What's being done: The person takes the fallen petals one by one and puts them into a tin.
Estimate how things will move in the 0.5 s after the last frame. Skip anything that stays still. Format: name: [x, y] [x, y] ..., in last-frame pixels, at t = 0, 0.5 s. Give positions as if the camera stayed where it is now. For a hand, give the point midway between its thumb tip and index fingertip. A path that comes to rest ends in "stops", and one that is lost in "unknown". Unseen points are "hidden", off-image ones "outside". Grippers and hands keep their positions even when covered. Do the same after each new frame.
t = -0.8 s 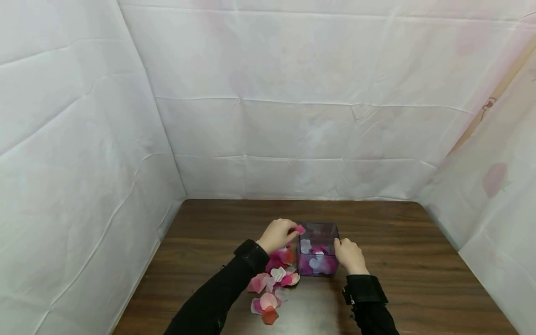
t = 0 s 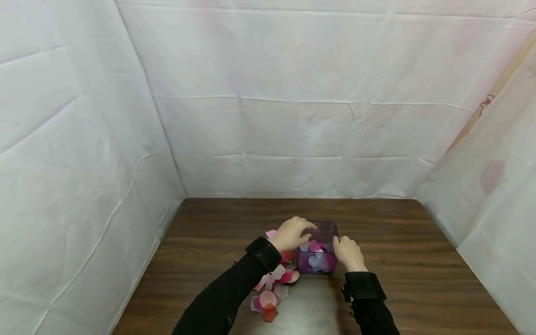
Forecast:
left hand: [312, 236] [264, 250]

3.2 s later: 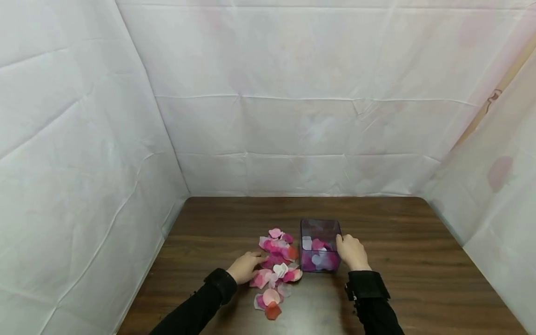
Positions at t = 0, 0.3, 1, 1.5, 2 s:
dark magenta petal: hidden hidden [265, 242] [298, 224] [323, 236]
left hand: [263, 267] [260, 267] [264, 248] [295, 228] [321, 239]

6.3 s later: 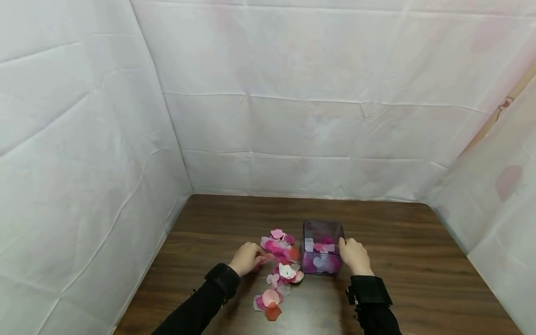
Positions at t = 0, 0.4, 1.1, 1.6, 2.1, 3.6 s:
rose pink petal: hidden [271, 251] [275, 252] [281, 239] [324, 234] [323, 247]
large light pink petal: hidden hidden hidden [267, 262] hidden [273, 252]

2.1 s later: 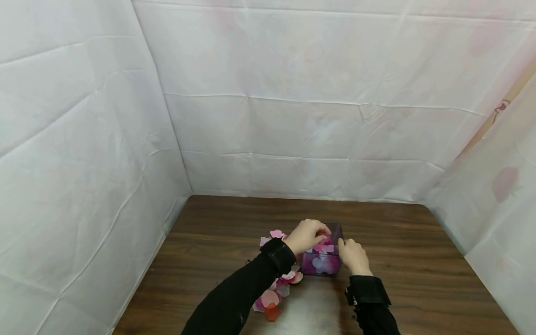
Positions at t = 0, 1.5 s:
rose pink petal: [323, 234] [322, 247]
left hand: [329, 237] [272, 257]

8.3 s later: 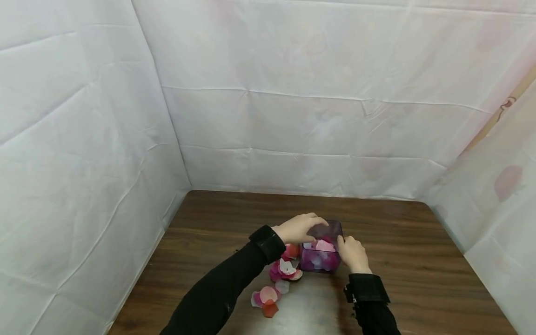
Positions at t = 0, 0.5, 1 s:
peach pink petal: [268, 294] [268, 294] [268, 277]

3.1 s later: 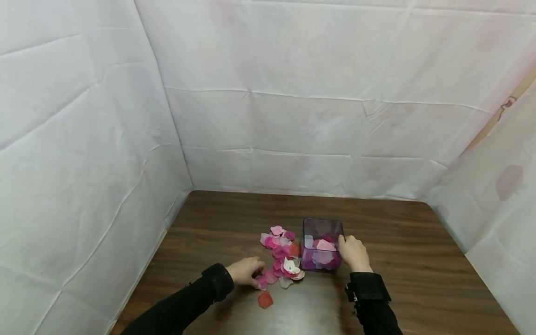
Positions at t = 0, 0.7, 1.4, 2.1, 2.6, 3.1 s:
magenta petal: hidden [272, 243] [298, 222] [319, 243] stops

